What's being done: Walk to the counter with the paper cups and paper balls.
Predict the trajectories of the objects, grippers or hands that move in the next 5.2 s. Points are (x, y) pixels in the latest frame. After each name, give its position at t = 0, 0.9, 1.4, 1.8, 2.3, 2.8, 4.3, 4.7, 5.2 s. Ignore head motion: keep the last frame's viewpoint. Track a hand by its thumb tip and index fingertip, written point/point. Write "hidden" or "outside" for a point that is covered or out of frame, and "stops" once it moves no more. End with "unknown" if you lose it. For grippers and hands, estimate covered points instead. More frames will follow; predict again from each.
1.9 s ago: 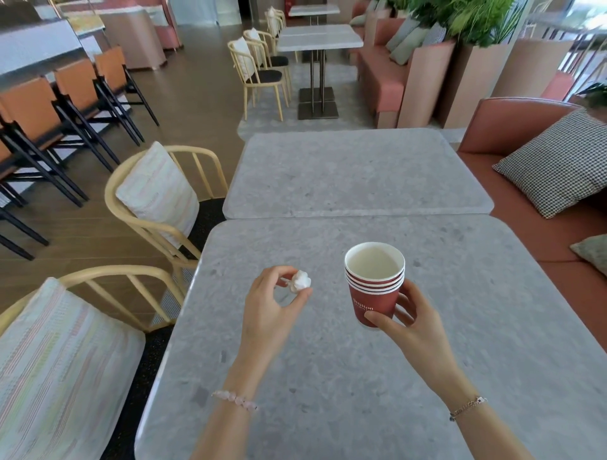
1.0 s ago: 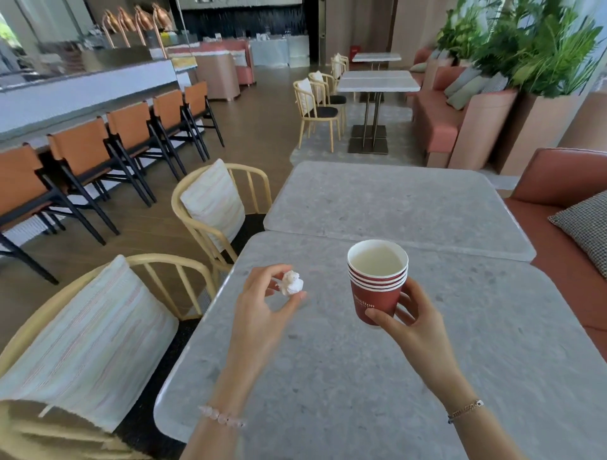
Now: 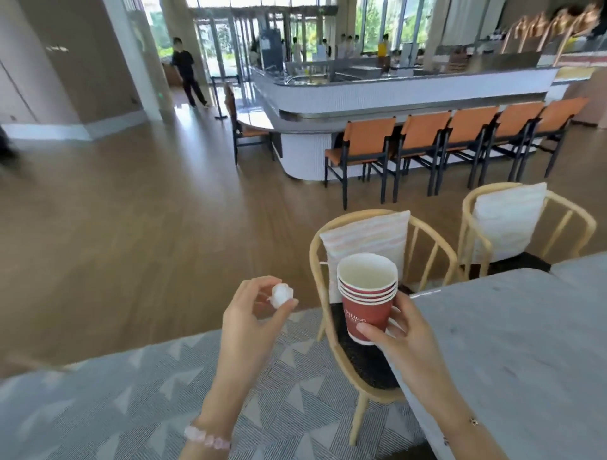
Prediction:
stack of red paper cups: (366, 297) (251, 206) (265, 159) (287, 144) (316, 133) (366, 119) (503, 93) (532, 91) (564, 83)
crumpled white paper ball: (281, 295) (180, 212) (215, 158) (248, 137) (285, 123) (341, 112) (481, 88) (511, 87) (543, 79)
left hand: (294, 301)/(286, 285) (190, 216)/(185, 206) (220, 161)/(219, 155) (251, 140)/(251, 135) (287, 126)/(288, 120) (342, 115)/(343, 109) (482, 90)/(484, 87) (511, 88)/(513, 85) (544, 81)/(546, 77)
right hand: (356, 329)/(372, 293) (245, 224)/(255, 201) (259, 172)/(269, 157) (280, 154)/(290, 143) (306, 139)/(320, 133) (358, 124)/(369, 120) (493, 98)/(506, 93) (523, 95)/(535, 91) (556, 87)/(568, 83)

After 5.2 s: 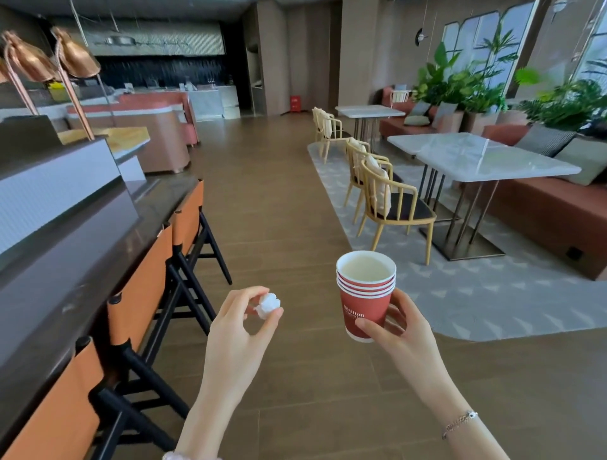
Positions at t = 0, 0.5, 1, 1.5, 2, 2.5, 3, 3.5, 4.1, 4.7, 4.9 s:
stack of red paper cups: (365, 295) (310, 187) (293, 158) (273, 135) (263, 123) (254, 117) (235, 108) (215, 106) (185, 107) (151, 108) (137, 107)
crumpled white paper ball: (268, 304) (256, 189) (253, 155) (245, 134) (240, 121) (233, 118) (219, 109) (202, 105) (174, 107) (141, 107) (128, 106)
left hand: (279, 312)/(274, 294) (262, 193)/(259, 183) (257, 157)/(255, 152) (248, 136)/(246, 132) (242, 124)/(241, 119) (236, 119)/(235, 116) (221, 110)/(220, 107) (204, 106)/(203, 105) (176, 107)/(174, 106) (143, 108)/(141, 107) (129, 106)/(128, 105)
right hand: (357, 324)/(372, 287) (304, 202)/(314, 186) (289, 167)/(295, 157) (270, 142)/(276, 135) (261, 128)/(264, 122) (252, 122)/(255, 117) (235, 112)/(236, 108) (216, 109)/(216, 106) (187, 110)/(186, 107) (153, 111)/(151, 108) (139, 110)/(137, 106)

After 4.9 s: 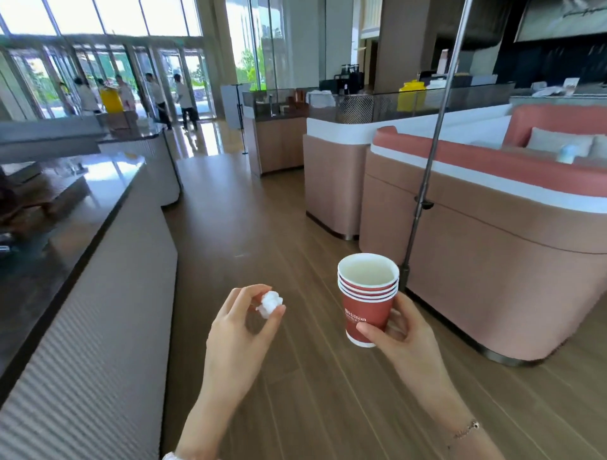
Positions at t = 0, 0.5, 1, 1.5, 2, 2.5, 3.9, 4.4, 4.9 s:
stack of red paper cups: (367, 298) (308, 202) (275, 159) (264, 141) (261, 136) (258, 126) (285, 115) (305, 115) (327, 112)
crumpled white paper ball: (270, 304) (257, 205) (240, 160) (238, 142) (238, 135) (239, 124) (273, 112) (294, 112) (320, 108)
left hand: (280, 307)/(275, 296) (263, 203)/(260, 199) (244, 159)/(242, 154) (241, 140)/(239, 137) (241, 134)/(239, 131) (241, 123)/(240, 121) (273, 112)/(273, 110) (295, 112)/(295, 110) (320, 110)/(321, 108)
right hand: (357, 332)/(371, 291) (303, 216)/(310, 197) (271, 167)/(276, 157) (261, 148)/(265, 139) (258, 141)/(261, 135) (255, 130)/(258, 125) (281, 117)/(286, 114) (300, 116)/(305, 113) (322, 114)/(327, 111)

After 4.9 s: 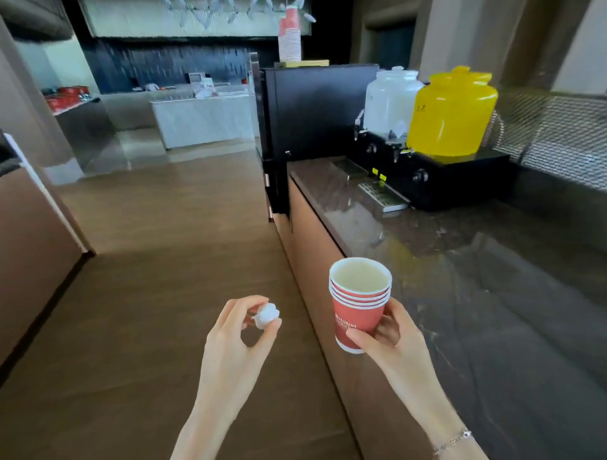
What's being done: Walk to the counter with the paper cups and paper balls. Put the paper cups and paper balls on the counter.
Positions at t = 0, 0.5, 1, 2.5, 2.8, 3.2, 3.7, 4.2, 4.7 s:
stack of red paper cups: (359, 304) (461, 276) (539, 315) (527, 334) (518, 327) stops
crumpled white paper ball: (267, 315) (391, 241) (459, 262) (456, 301) stops
left hand: (277, 324)/(275, 307) (398, 249)/(399, 238) (463, 273)/(469, 263) (458, 310)/(471, 293) (461, 287)/(471, 273) (472, 261)/(482, 243) (502, 261)/(514, 244) (493, 252)/(503, 239) (453, 237)/(472, 229)
right hand: (348, 339)/(364, 299) (436, 297)/(468, 278) (502, 324)/(561, 325) (486, 349)/(539, 339) (516, 335)/(581, 338) (549, 293)/outside (566, 310)/outside (551, 294)/outside (497, 289)/(566, 291)

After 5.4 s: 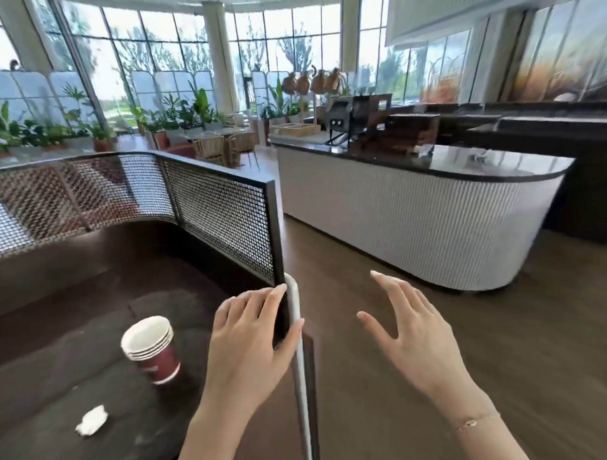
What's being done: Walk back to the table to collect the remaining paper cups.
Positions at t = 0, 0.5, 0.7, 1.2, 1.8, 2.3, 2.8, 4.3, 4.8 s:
left hand: (298, 318)/(281, 293) (426, 265)/(405, 251) (421, 240)/(403, 230) (377, 181)/(366, 178) (322, 162)/(313, 159) (291, 153)/(284, 151) (262, 141)/(256, 137) (223, 128)/(220, 126) (223, 124)/(221, 122)
right hand: (361, 314)/(371, 273) (481, 265)/(485, 240) (468, 243)/(472, 225) (403, 179)/(405, 169) (340, 158)/(339, 151) (306, 149)/(306, 145) (273, 138)/(274, 135) (230, 127)/(232, 124) (230, 123)/(232, 120)

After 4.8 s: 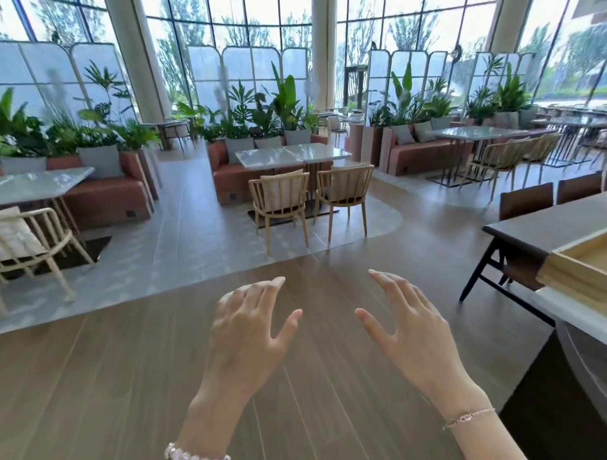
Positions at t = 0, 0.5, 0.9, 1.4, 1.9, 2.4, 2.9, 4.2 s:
left hand: (295, 314)/(280, 282) (330, 211)/(323, 199) (349, 170)/(346, 163) (386, 150)/(384, 143) (430, 144)/(429, 141) (464, 135)/(464, 133) (496, 124)/(494, 124) (548, 116)/(548, 112)
right hand: (359, 311)/(368, 273) (362, 215)/(370, 200) (372, 174)/(380, 165) (404, 151)/(412, 143) (444, 146)/(452, 140) (477, 136)/(485, 131) (509, 127)/(515, 122) (562, 114)/(567, 110)

